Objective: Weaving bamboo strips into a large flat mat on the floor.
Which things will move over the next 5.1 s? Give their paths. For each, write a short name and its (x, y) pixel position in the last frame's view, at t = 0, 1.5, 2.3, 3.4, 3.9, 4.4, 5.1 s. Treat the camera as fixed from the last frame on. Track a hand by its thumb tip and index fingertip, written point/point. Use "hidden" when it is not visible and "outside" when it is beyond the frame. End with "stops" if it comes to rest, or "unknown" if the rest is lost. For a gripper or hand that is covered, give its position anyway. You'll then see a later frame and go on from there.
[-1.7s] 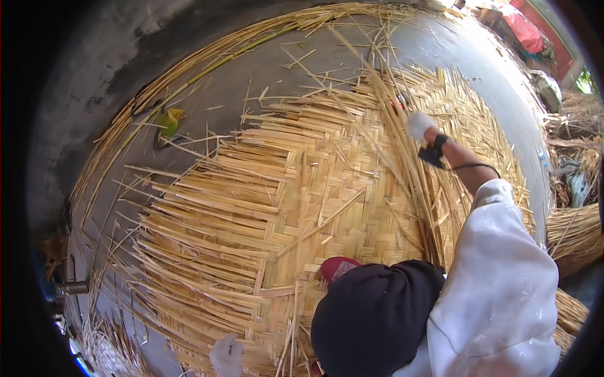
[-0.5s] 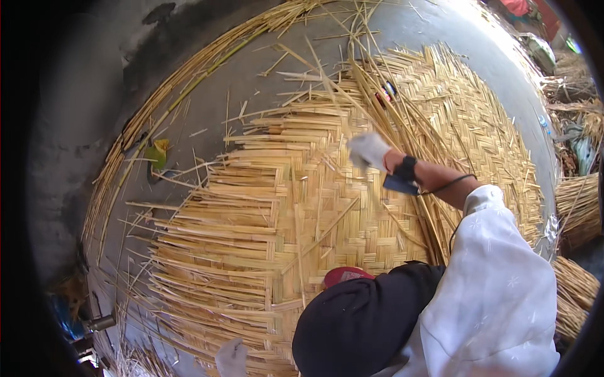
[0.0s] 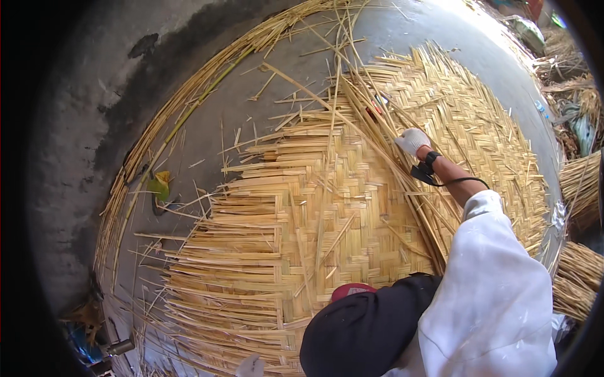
curved narrow bamboo strip: hidden (434, 138) (342, 157) (342, 157) (342, 157) (342, 157) hidden
yellow bamboo strip: hidden hidden (386, 105) (325, 195) stops
slender bamboo strip: hidden hidden hidden hidden (391, 130) (393, 97) (338, 135)
right hand: (397, 139)/(405, 141) (435, 131)/(438, 134) (387, 99)/(387, 98) (378, 146)/(386, 143) (401, 130)/(405, 136) (367, 54)/(367, 52) (398, 136)/(405, 133)

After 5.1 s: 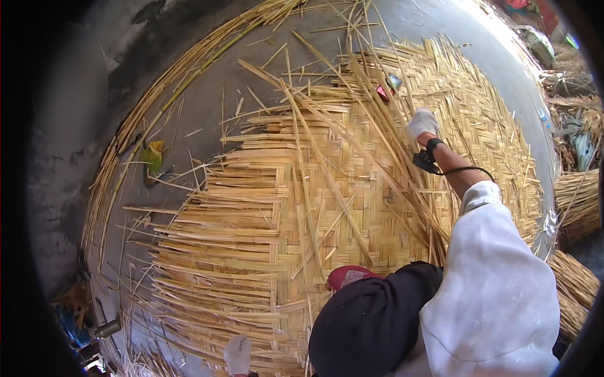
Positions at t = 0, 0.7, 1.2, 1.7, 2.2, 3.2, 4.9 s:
wide flat bamboo strip: hidden hidden hidden hidden hidden (415, 130) (154, 336)
left hand: (246, 344)/(242, 339) (248, 342)/(244, 337) (247, 343)/(243, 338) (245, 344)/(243, 337) (247, 339)/(242, 334) (246, 339)/(242, 335) outside
right hand: (406, 121)/(413, 119) (383, 131)/(383, 126) (417, 122)/(418, 122) (409, 118)/(410, 120) (408, 116)/(410, 118) (412, 119)/(415, 121) unknown

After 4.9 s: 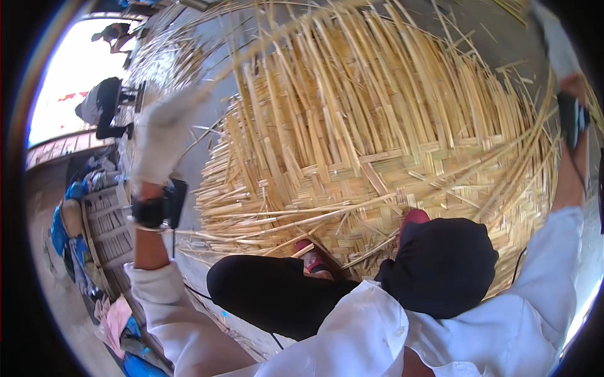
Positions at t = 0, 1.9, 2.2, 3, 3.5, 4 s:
wide flat bamboo strip: (293, 26) (281, 168) (284, 161) (267, 166) (272, 167) (291, 168)
left hand: (198, 102)/(202, 94) (266, 168)/(268, 162) (270, 165)/(271, 161) (263, 165)/(263, 159) (236, 170)/(235, 166) (301, 176)/(303, 169)

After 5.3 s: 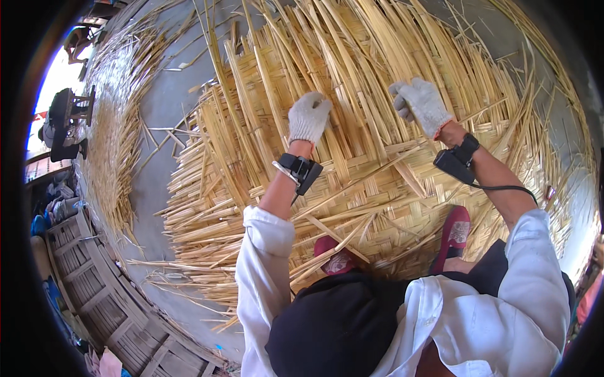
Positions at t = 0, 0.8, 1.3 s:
left hand: (326, 104)/(324, 100) (344, 65)/(340, 75) (326, 107)/(321, 106)
right hand: (398, 86)/(394, 92) (382, 93)/(378, 103) (357, 102)/(363, 101)

